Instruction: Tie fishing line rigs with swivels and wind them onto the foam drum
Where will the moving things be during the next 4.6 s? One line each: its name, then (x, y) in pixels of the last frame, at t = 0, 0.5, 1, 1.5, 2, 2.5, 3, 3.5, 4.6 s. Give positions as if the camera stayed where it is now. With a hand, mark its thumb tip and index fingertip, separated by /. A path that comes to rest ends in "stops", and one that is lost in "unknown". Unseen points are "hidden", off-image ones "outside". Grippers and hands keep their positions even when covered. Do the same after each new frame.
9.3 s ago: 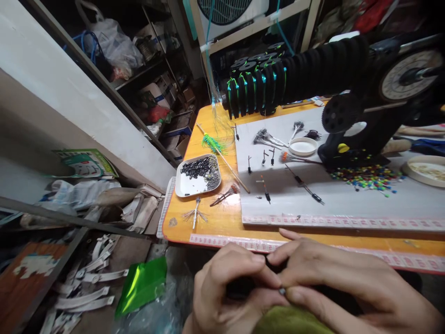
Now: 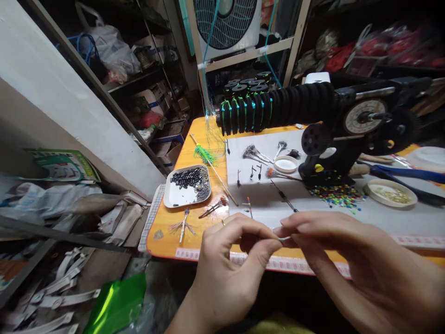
fishing line rig with black sinker and orange bead: (250, 210) (252, 210) (245, 216) (254, 211) (249, 225) (247, 221) (249, 224) (249, 224) (263, 208)
left hand: (274, 240)/(278, 246) (275, 242)/(274, 252) (267, 245)/(276, 247) (262, 246)/(264, 247) (266, 253)/(266, 256) (263, 254)/(273, 253) (270, 256)/(273, 262) (260, 251)/(262, 256) (246, 245)/(260, 233)
right hand: (299, 246)/(293, 240) (294, 261)/(279, 267) (285, 246)/(281, 254) (282, 245)/(268, 242) (283, 247)/(282, 254) (285, 253)/(284, 260) (276, 256)/(277, 270) (284, 258)/(267, 250) (277, 247)/(281, 256)

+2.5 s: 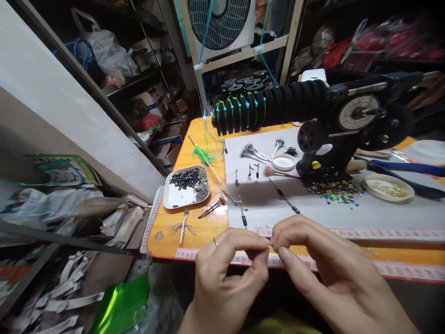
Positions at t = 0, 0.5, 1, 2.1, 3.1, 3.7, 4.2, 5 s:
fishing line rig with black sinker and orange bead: (244, 220) (246, 223) (246, 223) (261, 206) (240, 204) (250, 202) stops
left hand: (261, 252)/(270, 251) (267, 254)/(270, 260) (257, 250)/(259, 254) (244, 244)/(258, 232) (233, 233)/(235, 233) stops
right hand: (282, 250)/(280, 258) (273, 254)/(273, 268) (281, 255)/(263, 248) (276, 245)/(279, 254) (256, 237)/(256, 238) (265, 237)/(264, 237) (270, 235)/(270, 237) (271, 241)/(273, 241)

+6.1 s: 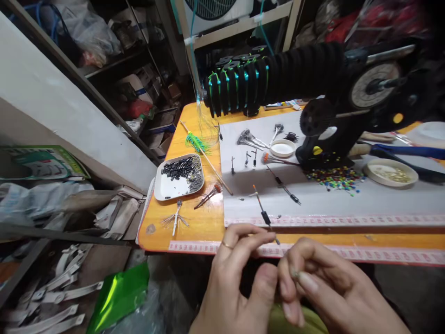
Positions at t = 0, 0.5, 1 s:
fishing line rig with black sinker and orange bead: (265, 216) (253, 207) (257, 223)
left hand: (271, 265)/(280, 249) (285, 215)/(290, 226) (282, 244)/(303, 266)
right hand: (289, 263)/(294, 282) (304, 279)/(311, 299) (286, 295)/(307, 305)

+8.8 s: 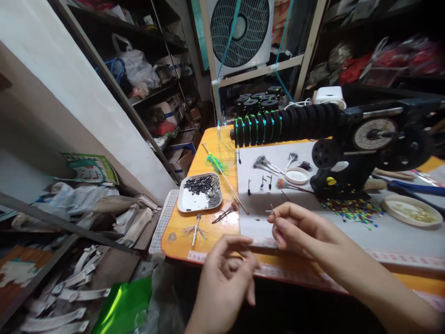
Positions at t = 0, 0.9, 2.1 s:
fishing line rig with black sinker and orange bead: (274, 216) (266, 209) (272, 209)
left hand: (259, 253)/(250, 244) (239, 169)/(240, 175) (232, 99)/(233, 103)
right hand: (271, 218)/(272, 228) (277, 217)/(269, 215) (282, 221)/(277, 218)

